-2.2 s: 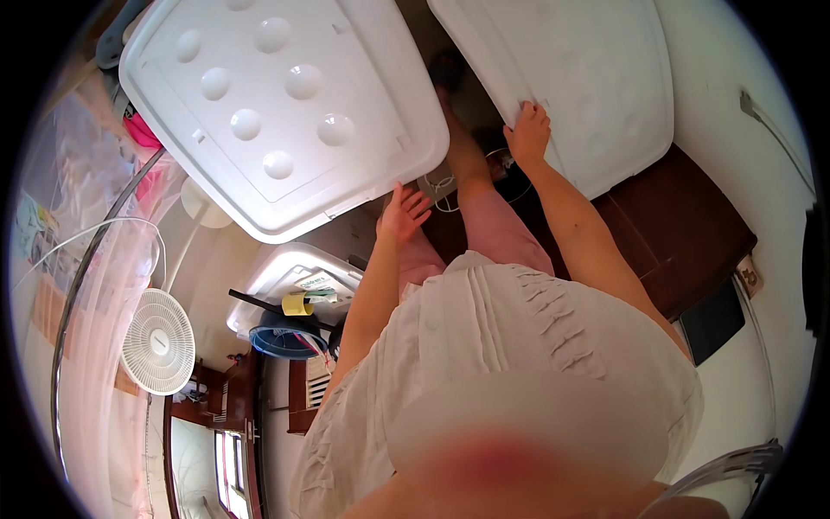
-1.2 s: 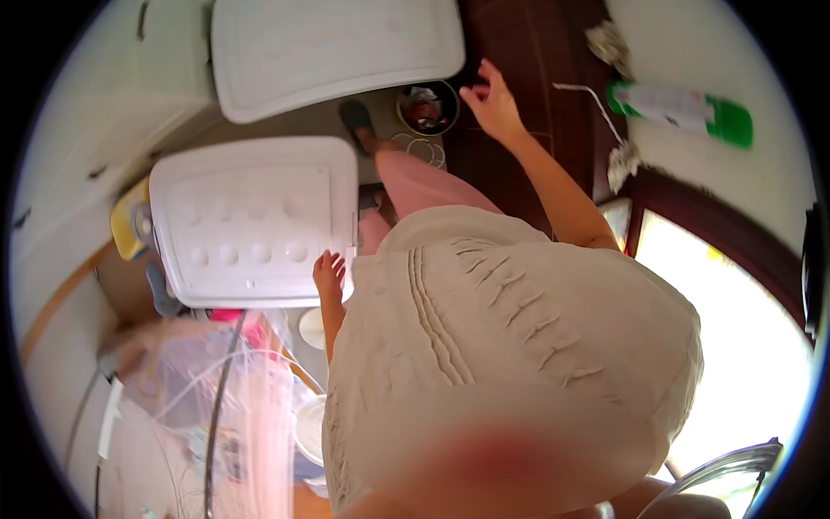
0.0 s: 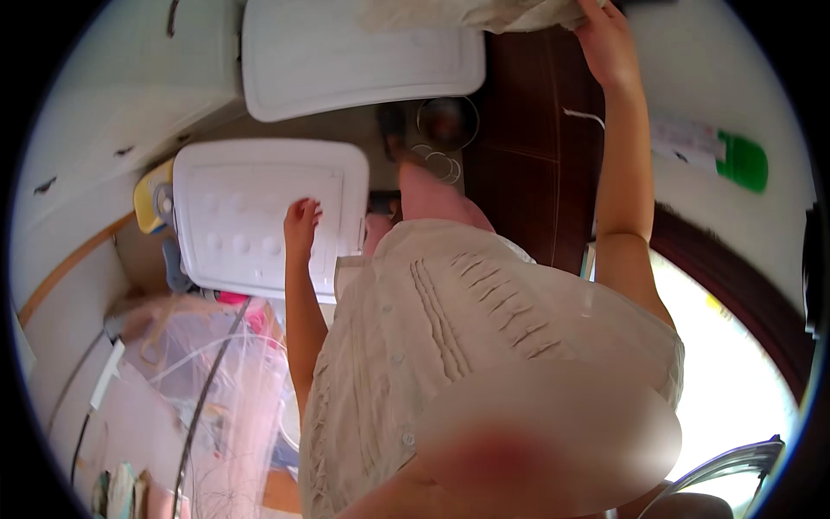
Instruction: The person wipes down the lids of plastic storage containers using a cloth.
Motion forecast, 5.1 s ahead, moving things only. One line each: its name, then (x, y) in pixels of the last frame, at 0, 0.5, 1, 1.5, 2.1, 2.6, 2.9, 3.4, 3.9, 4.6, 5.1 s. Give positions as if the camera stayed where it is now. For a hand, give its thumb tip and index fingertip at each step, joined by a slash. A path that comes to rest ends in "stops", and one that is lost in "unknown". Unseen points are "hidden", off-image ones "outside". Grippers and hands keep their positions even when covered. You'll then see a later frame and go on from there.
beige cleaning cloth: (512, 13) (368, 17) (352, 37) (320, 0) (288, 19) outside outside (364, 38) hidden hidden (296, 79)
left hand: (311, 200)/(311, 199) (318, 132)/(316, 138) (259, 124)/(276, 122) (255, 122)/(276, 123) (255, 122)/(275, 126) (255, 123)/(278, 126) (255, 122)/(278, 123) (254, 122)/(275, 129) (254, 123)/(276, 127) (253, 121)/(273, 123) (256, 124)/(279, 128)
right hand: outside outside/(370, 5) (343, 61)/(336, 52) (283, 24)/(278, 11) (280, 29)/(273, 17) outside (389, 8)/(399, 0) (379, 61)/(365, 47) (296, 30)/(292, 16) (294, 16)/(294, 1) (313, 92)/(299, 84)

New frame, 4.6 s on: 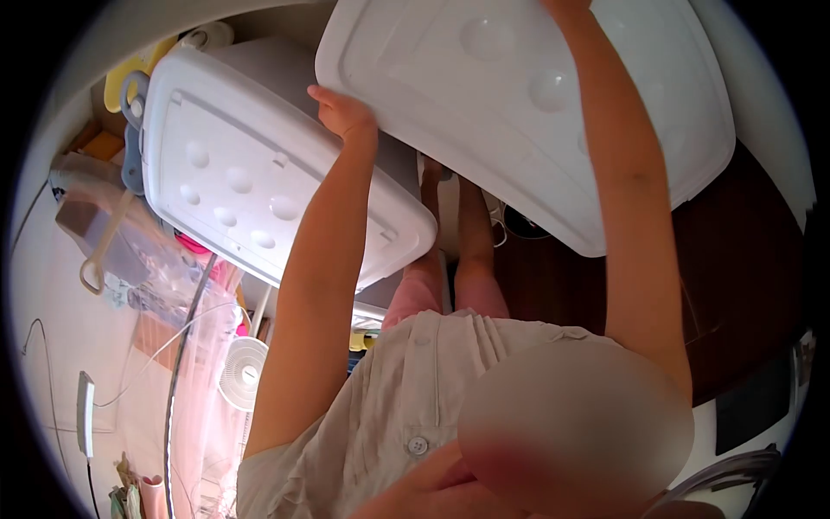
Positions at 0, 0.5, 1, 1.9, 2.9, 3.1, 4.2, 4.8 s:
beige cleaning cloth: hidden (434, 58) (615, 181) (627, 138) (613, 18) outside (646, 197) (618, 188)
left hand: (305, 87)/(341, 89) (308, 89)/(345, 99) (308, 88)/(337, 97) (313, 89)/(331, 103) (314, 87)/(327, 104) (315, 87)/(327, 104) (321, 87)/(329, 102) (316, 88)/(330, 97)
right hand: outside (442, 120)/(431, 88) (570, 204)/(586, 184) (565, 122)/(585, 103) (543, 7)/outside outside (626, 185)/(647, 172) (562, 202)/(583, 182)

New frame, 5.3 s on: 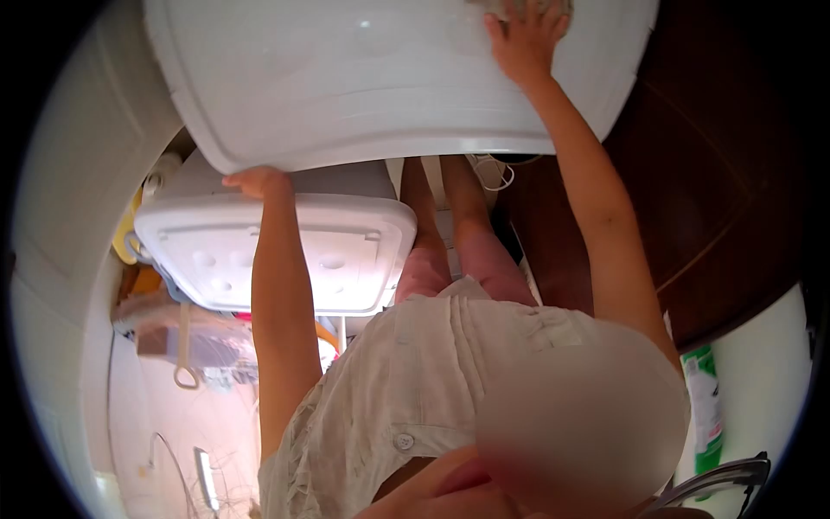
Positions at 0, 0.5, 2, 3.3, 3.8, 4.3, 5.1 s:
beige cleaning cloth: (521, 8) (366, 44) (554, 81) outside outside (174, 9) (202, 22)
left hand: (223, 181)/(252, 174) (222, 182)/(255, 166) (218, 122)/(200, 109) (189, 138)/(185, 139) (211, 172)/(217, 171) (208, 170)/(212, 170) (207, 170)/(209, 171)
right hand: (490, 20)/outside (366, 125)/(331, 111) (567, 132)/(565, 106) unknown

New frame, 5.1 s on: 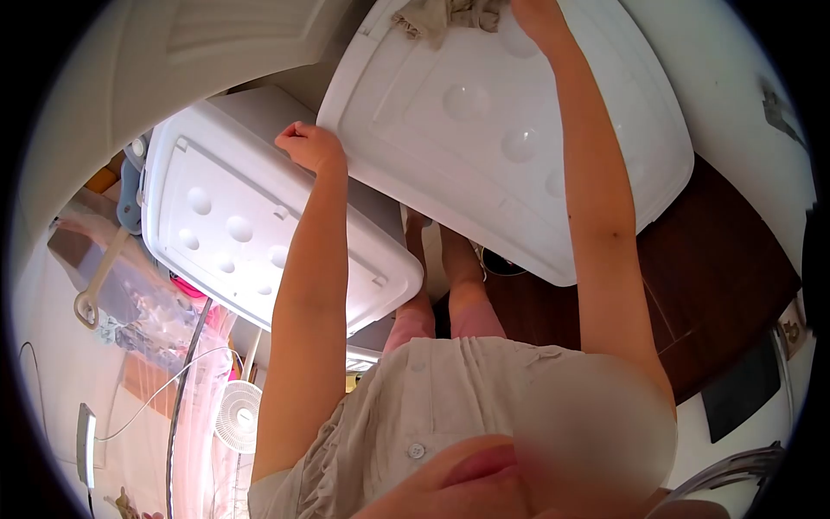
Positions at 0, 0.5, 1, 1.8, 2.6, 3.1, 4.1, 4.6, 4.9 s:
beige cleaning cloth: (447, 17) (402, 76) (362, 138) (485, 206) (564, 263) (574, 265) (585, 263) (579, 264) (575, 265)
left hand: (301, 125)/(297, 127) (303, 123)/(299, 126) (303, 123)/(299, 124) (290, 118)/(288, 116) (249, 127)/(244, 129) (248, 138)/(242, 140) (260, 146)/(255, 147) unknown
right hand: outside (421, 5)/outside (367, 169)/(358, 147) (475, 234)/(471, 218) (564, 277)/(563, 267) (572, 275)/(574, 271) (578, 272)/(587, 265) unknown

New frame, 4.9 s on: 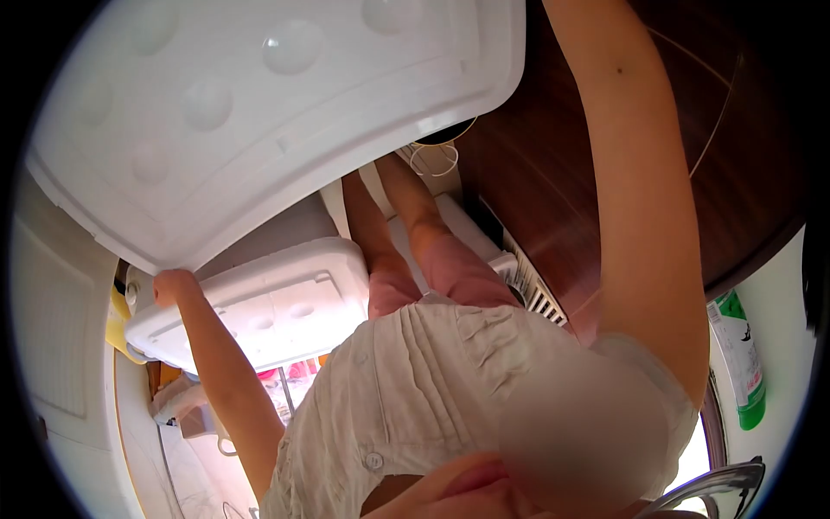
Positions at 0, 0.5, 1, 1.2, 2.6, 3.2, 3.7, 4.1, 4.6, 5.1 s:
beige cleaning cloth: (474, 74) (467, 83) (367, 124) (481, 83) hidden outside outside (108, 39) (45, 166) (73, 183)

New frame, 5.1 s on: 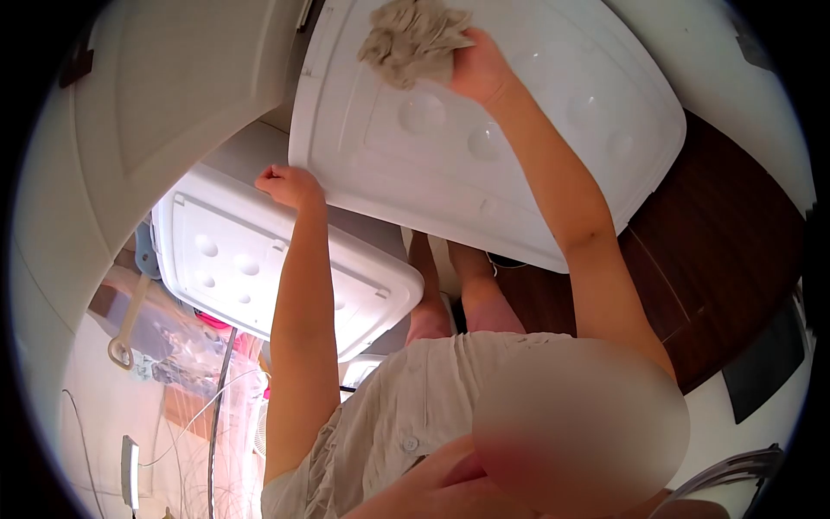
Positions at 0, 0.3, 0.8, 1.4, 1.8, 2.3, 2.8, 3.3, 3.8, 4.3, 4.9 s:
beige cleaning cloth: (412, 42) (447, 26) (436, 16) (556, 21) outside hidden hidden hidden hidden hidden (289, 148)
right hand: (441, 18)/(409, 12) (448, 19)/(446, 10) (435, 35)/(422, 17) (559, 35)/(548, 15) outside outside unknown

